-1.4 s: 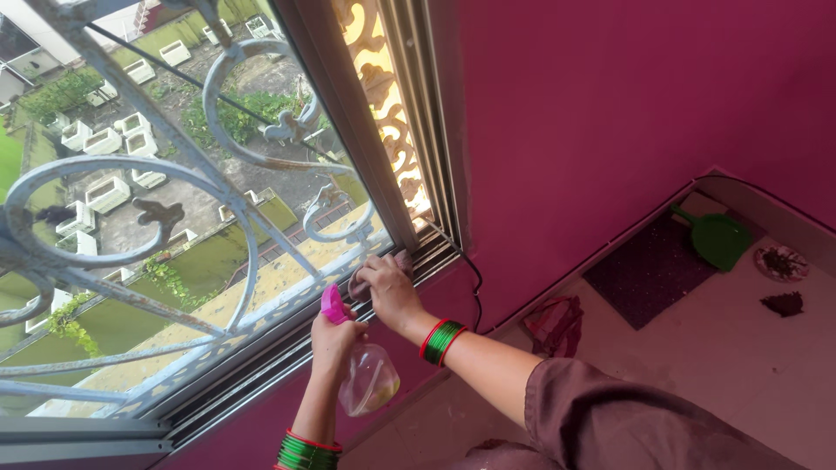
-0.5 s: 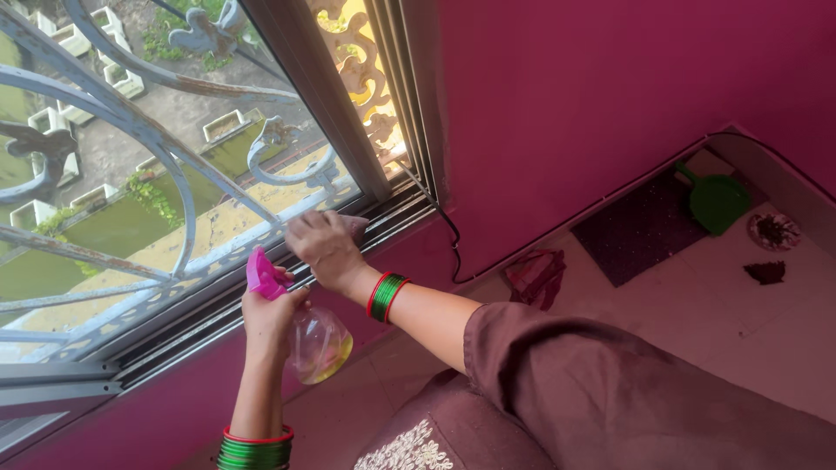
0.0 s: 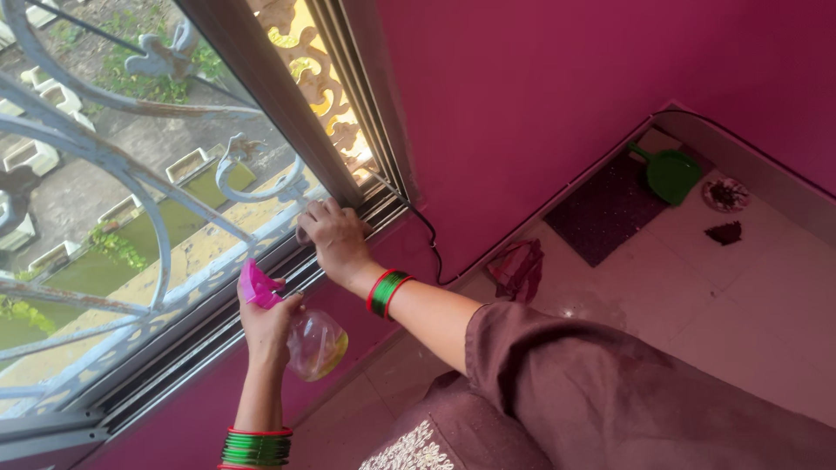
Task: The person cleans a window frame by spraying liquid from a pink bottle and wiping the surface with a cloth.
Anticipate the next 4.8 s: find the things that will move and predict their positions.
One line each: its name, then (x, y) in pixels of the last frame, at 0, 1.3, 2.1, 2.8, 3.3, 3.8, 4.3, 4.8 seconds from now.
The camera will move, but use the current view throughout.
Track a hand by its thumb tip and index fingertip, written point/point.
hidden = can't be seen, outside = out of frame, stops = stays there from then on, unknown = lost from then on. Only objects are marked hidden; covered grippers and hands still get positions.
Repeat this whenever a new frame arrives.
small brownish cloth: (342, 222) (336, 232) (344, 221) (348, 201) (355, 199) (324, 225) (344, 213) (349, 205)
left hand: (301, 295)/(260, 266) (307, 296)/(254, 253) (306, 305)/(251, 261) (299, 284)/(235, 247) (303, 298)/(244, 261) (298, 299)/(236, 261) (302, 297)/(241, 261) (305, 291)/(240, 254)
right hand: (316, 235)/(303, 237) (293, 246)/(283, 243) (317, 224)/(304, 221) (313, 224)/(300, 219) (308, 224)/(298, 214) (284, 252)/(274, 248) (298, 239)/(294, 235) (303, 235)/(293, 225)

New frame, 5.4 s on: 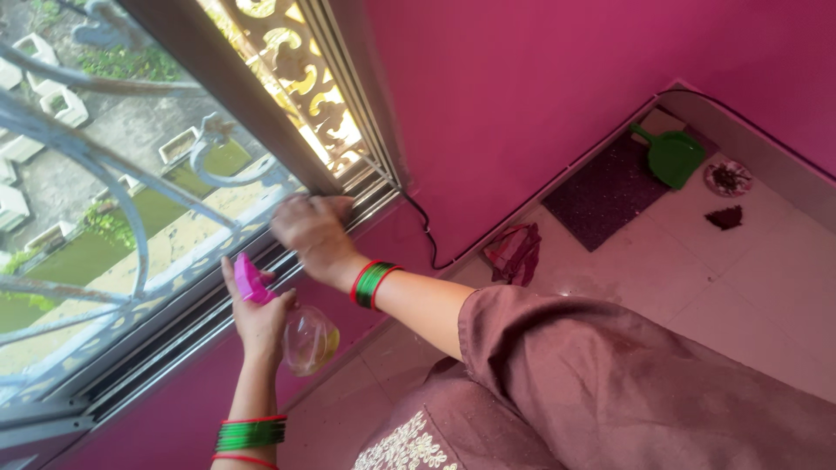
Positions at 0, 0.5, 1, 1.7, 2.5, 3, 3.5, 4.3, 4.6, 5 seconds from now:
clear spray bottle with pink trigger: (300, 330) (304, 328) (311, 329) (272, 359) (264, 348) (268, 340) (274, 358) (285, 358) (289, 346) (262, 344)
small brownish cloth: (333, 208) (313, 216) (314, 225) (269, 245) (285, 234) (301, 232) (277, 248) (306, 241) (344, 217) (287, 236)
left hand: (290, 296)/(220, 259) (294, 291)/(224, 258) (301, 291)/(229, 260) (258, 316)/(236, 301) (260, 299)/(253, 296) (267, 294)/(258, 289) (267, 312)/(262, 306) (282, 312)/(273, 303) (291, 298)/(279, 287) (263, 295)/(255, 287)
right hand: (289, 236)/(277, 227) (273, 250)/(262, 244) (268, 257)/(260, 251) (239, 282)/(227, 278) (259, 272)/(248, 272) (276, 267)/(264, 267) (250, 285)/(239, 281) (278, 268)/(260, 263) (311, 237)/(299, 237) (254, 268)/(240, 264)

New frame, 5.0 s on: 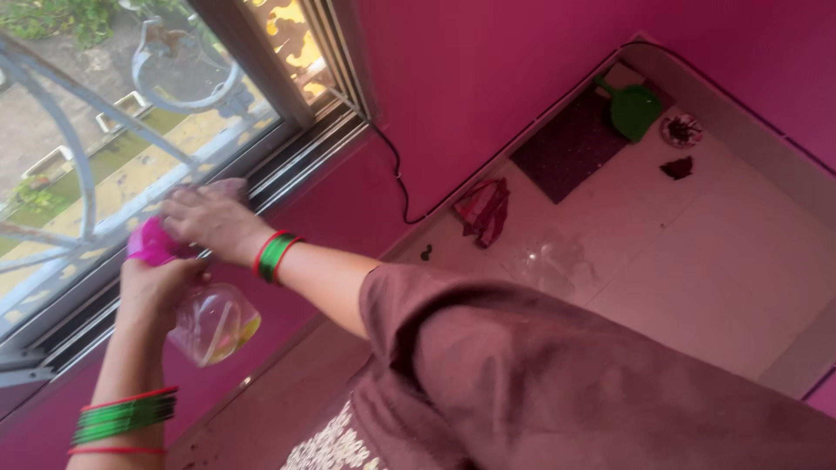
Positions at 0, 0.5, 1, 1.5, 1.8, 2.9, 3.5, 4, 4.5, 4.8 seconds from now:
clear spray bottle with pink trigger: (205, 311) (202, 323) (202, 339) (209, 324) (234, 315) (250, 291) (199, 325) (176, 331) (169, 332) (167, 340)
small brownish cloth: (226, 192) (207, 199) (234, 193) (205, 200) (234, 194) (261, 187) (191, 201) (193, 203) (183, 201) (174, 209)
left hand: (202, 258)/(193, 250) (201, 272)/(191, 262) (197, 288)/(182, 275) (205, 273)/(191, 259) (235, 265)/(224, 249) (241, 243)/(229, 229) (184, 275)/(168, 260) (163, 279)/(140, 264) (153, 283)/(130, 269) (154, 286)/(136, 271)
right hand: (188, 228)/(171, 223) (165, 229)/(146, 221) (205, 218)/(188, 213) (216, 206)/(199, 210) (243, 198)/(226, 202) (219, 221)/(206, 213) (155, 252)/(141, 242) (160, 252)/(138, 245) (148, 242)/(124, 234) (129, 252)/(116, 245)

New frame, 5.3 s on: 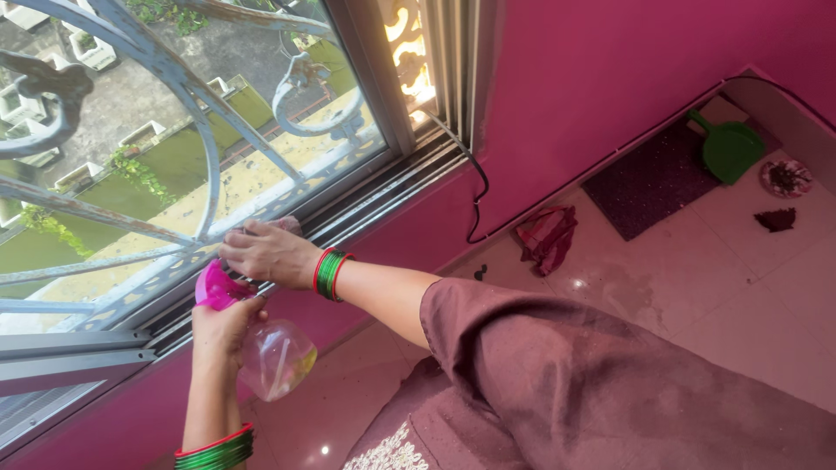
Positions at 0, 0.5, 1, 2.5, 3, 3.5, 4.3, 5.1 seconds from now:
clear spray bottle with pink trigger: (268, 347) (253, 362) (253, 357) (289, 332) (289, 336) (267, 342) (250, 353) (256, 353)
small brownish cloth: (281, 227) (280, 227) (293, 229) (311, 226) (320, 220) (300, 222) (272, 227) (290, 245)
left hand: (261, 298)/(236, 271) (248, 309)/(234, 294) (248, 307)/(236, 292) (280, 284)/(269, 271) (276, 289)/(261, 276) (259, 294)/(246, 282) (246, 303)/(235, 287) (255, 306)/(246, 293)
right hand: (247, 265)/(229, 256) (247, 264)/(236, 259) (258, 262)/(248, 257) (279, 262)/(263, 257) (287, 251)/(276, 244) (274, 262)/(255, 257) (238, 260)/(224, 257) (252, 278)/(244, 275)

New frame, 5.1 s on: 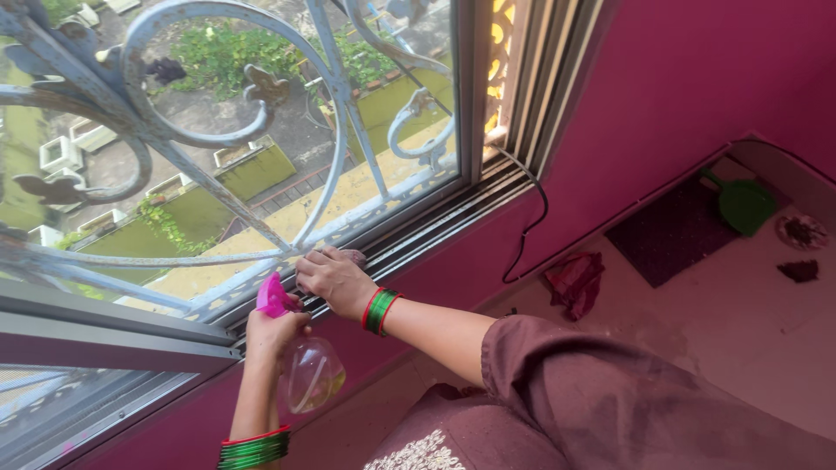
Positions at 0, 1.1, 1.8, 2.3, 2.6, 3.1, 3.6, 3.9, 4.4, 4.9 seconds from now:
clear spray bottle with pink trigger: (306, 362) (276, 396) (285, 385) (281, 392) (286, 400) (291, 395) (300, 393) (276, 387) (286, 404) (280, 432)
small brownish cloth: (347, 258) (327, 272) (347, 268) (304, 284) (318, 286) (295, 291) (308, 284) (301, 271) (311, 282) (242, 301)
left hand: (308, 316)/(300, 304) (277, 344)/(269, 334) (287, 336)/(283, 324) (276, 344)/(273, 335) (282, 350)/(273, 336) (287, 345)/(278, 330) (294, 345)/(289, 342) (273, 341)/(237, 298) (282, 357)/(255, 318) (273, 383)/(266, 366)
right hand: (312, 287)/(305, 284) (294, 301)/(285, 299) (319, 288)/(303, 284) (269, 324)/(256, 315) (283, 320)/(274, 315) (294, 311)/(278, 305) (287, 323)/(266, 311) (279, 307)/(256, 298) (285, 321)/(263, 311) (268, 319)/(234, 310)

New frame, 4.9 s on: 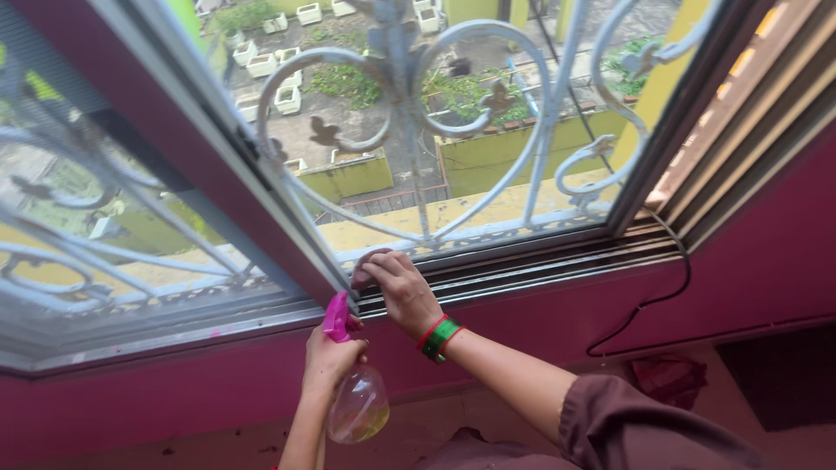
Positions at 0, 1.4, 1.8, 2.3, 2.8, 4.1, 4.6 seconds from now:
clear spray bottle with pink trigger: (354, 392) (345, 410) (347, 414) (331, 418) (331, 405) (308, 383) (269, 372)
small brownish cloth: (371, 264) (362, 311) (361, 285) (358, 286) (351, 297) (321, 266) (303, 264)
left hand: (362, 346)/(359, 329) (354, 355)/(348, 333) (355, 360)/(349, 339) (346, 367)/(342, 342) (348, 351)/(342, 325) (320, 323)/(312, 300) (291, 321)/(282, 284)
right hand: (384, 287)/(363, 268) (376, 332)/(354, 316) (364, 317)/(347, 296) (365, 309)/(351, 291) (348, 323)/(338, 302) (313, 299)/(297, 281) (301, 293)/(289, 274)

